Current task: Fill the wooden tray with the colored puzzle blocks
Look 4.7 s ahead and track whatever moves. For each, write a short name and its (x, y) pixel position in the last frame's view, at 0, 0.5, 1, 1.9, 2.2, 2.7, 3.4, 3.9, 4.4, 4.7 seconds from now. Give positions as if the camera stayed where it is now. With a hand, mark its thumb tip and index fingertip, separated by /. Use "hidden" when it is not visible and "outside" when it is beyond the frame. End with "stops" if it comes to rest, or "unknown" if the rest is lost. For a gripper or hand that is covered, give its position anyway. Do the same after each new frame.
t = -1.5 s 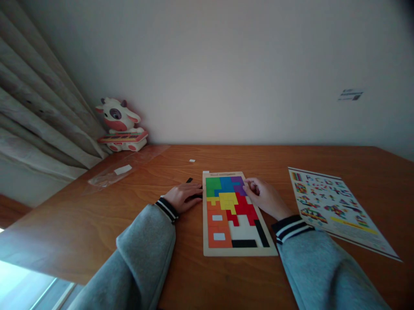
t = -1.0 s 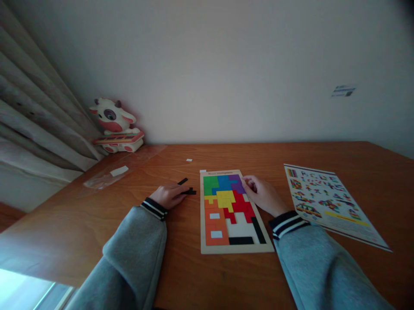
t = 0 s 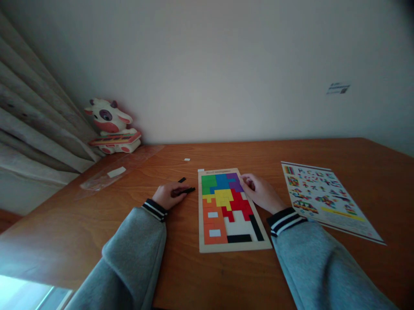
black bar block: (239, 239) (239, 239) (240, 240) (243, 224) (238, 225) stops
black bar block: (184, 190) (187, 192) (191, 191) (191, 191) (191, 192) (193, 189) (234, 208) (247, 212) (240, 219) (242, 224)
black bar block: (180, 192) (181, 194) (182, 194) (183, 195) (183, 196) (187, 192) (222, 210) (228, 222) hidden hidden
left hand: (186, 194)/(188, 187) (188, 194)/(191, 191) (189, 193)/(194, 191) (189, 193)/(194, 191) (189, 193)/(194, 191) (190, 191)/(194, 188) (232, 218)/(231, 208) (232, 226)/(233, 223) (233, 230)/(234, 226) (233, 230)/(235, 227)
right hand: (242, 182)/(240, 180) (243, 195)/(244, 197) (245, 250)/(242, 237) (241, 220)/(239, 219) (240, 217)/(237, 217) (240, 214)/(238, 215) (234, 210)/(233, 208) (257, 219)/(250, 214) (252, 241)/(238, 234) (251, 235)/(240, 223)

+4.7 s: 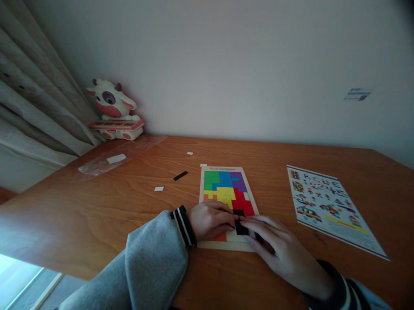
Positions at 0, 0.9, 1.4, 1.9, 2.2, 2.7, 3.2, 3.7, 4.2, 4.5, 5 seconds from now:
black bar block: hidden (225, 225) (237, 235) (242, 239) (250, 239) (245, 239) stops
black bar block: (180, 176) (180, 176) (180, 176) (180, 176) (180, 176) (180, 176) (182, 177) (187, 182) (197, 176) (229, 183) (235, 194)
left hand: (234, 230)/(235, 226) (241, 237)/(240, 230) (248, 252)/(247, 243) (238, 260)/(242, 248) (238, 268)/(251, 250) (210, 198)/(217, 194) (175, 179)/(179, 179) (184, 184)/(184, 179) (191, 179)/(192, 177) (220, 185)/(220, 184) (227, 199)/(233, 194)
right hand: (252, 236)/(242, 223) (250, 198)/(244, 194) (251, 198)/(245, 194) (252, 198)/(246, 194) (252, 198)/(246, 194) (251, 200)/(245, 195) (251, 200)/(245, 195) (251, 200)/(245, 197) (252, 198)/(246, 194) (259, 192)/(255, 186) (249, 206)/(244, 200)

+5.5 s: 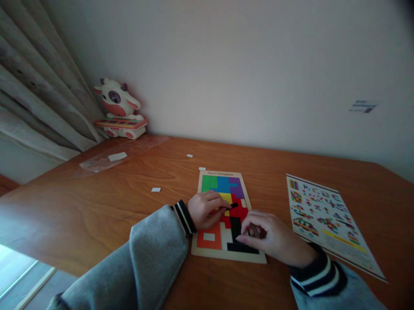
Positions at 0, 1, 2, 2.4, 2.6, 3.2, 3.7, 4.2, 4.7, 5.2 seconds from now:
black bar block: (234, 229) (236, 224) (233, 226) (232, 227) (232, 228) (228, 227) (255, 202) (250, 197) stops
black bar block: (239, 228) hidden (239, 230) (237, 227) (237, 230) (233, 228) (257, 199) (255, 193) stops
black bar block: (239, 247) (239, 247) (239, 247) (239, 247) (239, 247) (239, 247) (239, 247) (239, 247) (244, 255) (248, 249)
black bar block: (232, 207) (226, 209) (220, 205) (217, 200) (217, 200) (217, 200) (216, 199) (236, 224) (249, 246) (245, 240)
left hand: (225, 210)/(232, 208) (224, 212)/(230, 211) (222, 208)/(228, 205) (220, 203)/(225, 200) (220, 203)/(225, 201) (220, 203)/(226, 201) (220, 200)/(225, 195) (230, 223)/(233, 221) (241, 256)/(243, 247) (241, 254)/(243, 248)
right hand: (238, 237)/(244, 234) (239, 230)/(243, 238) (236, 234)/(245, 245) (235, 236)/(244, 248) (236, 237)/(244, 247) (231, 234)/(239, 239) (254, 208)/(257, 217) (253, 199)/(254, 204) stops

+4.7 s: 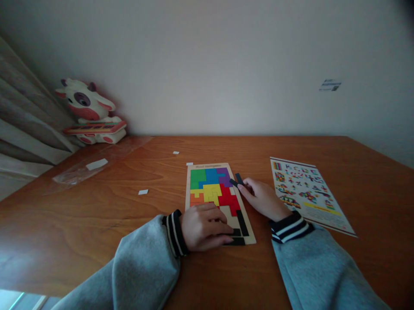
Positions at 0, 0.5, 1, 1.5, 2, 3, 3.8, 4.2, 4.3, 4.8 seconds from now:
black bar block: (235, 184) (236, 184) (236, 184) (220, 203) (227, 220) (231, 221) stops
black bar block: (240, 180) (240, 180) (240, 181) (234, 199) (237, 182) (234, 185) (235, 184) (242, 178) (236, 181) (224, 208)
left hand: (231, 242)/(233, 233) (231, 241)/(233, 235) (231, 243)/(236, 236) (215, 201)/(217, 192) (223, 220)/(223, 220) (227, 239)/(231, 223) (228, 255)/(234, 235) (226, 231)/(233, 223) (220, 217)/(229, 209) (207, 199)/(217, 193)
right hand: (240, 187)/(242, 191) (240, 186)/(243, 191) (239, 187)/(242, 191) (227, 204)/(231, 203) (233, 189)/(237, 196) (231, 191)/(236, 197) (231, 190)/(236, 197) (237, 183)/(230, 180) (235, 186)/(232, 173) (219, 213)/(221, 207)

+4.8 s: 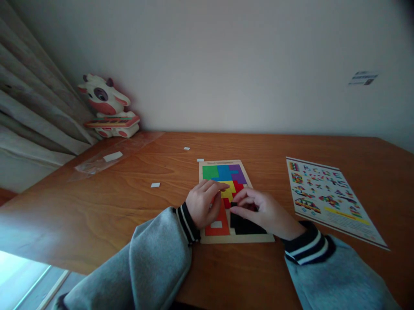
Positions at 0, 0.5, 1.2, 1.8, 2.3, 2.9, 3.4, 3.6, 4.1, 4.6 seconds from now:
black bar block: (237, 205) (227, 215) (230, 223) stops
small white block: (186, 148) (186, 148) (186, 148) (186, 148) (186, 148) (186, 148) (186, 148) (186, 148) (185, 148) (194, 156)
left hand: (220, 195)/(230, 190) (217, 200)/(231, 197) (217, 202)/(231, 199) (217, 202)/(230, 199) (217, 203)/(232, 200) (217, 197)/(226, 192) (206, 184)/(205, 173) (200, 171)/(203, 162) (199, 158)/(192, 146) (197, 162)/(201, 155)
right hand: (232, 210)/(234, 204) (228, 216)/(229, 212) (227, 222)/(231, 212) (228, 219)/(232, 210) (238, 197)/(234, 197) (250, 184)/(248, 180) (247, 187)/(246, 184) stops

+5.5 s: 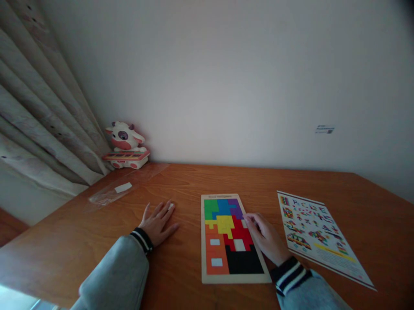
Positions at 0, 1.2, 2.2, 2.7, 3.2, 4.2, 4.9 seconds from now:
wooden puzzle tray: (230, 234) (216, 247) (223, 248) stops
small white block: (171, 206) hidden hidden (191, 209) (195, 196) (185, 207) (185, 210)
left hand: (176, 224)/(176, 206) (182, 206)/(179, 208) (192, 225)/(198, 219) (190, 210)/(193, 210) (196, 196)/(196, 197) (185, 206)/(187, 205) (188, 209)/(187, 210)
right hand: (248, 220)/(244, 219) (236, 239)/(231, 226) (237, 214)/(233, 205) stops

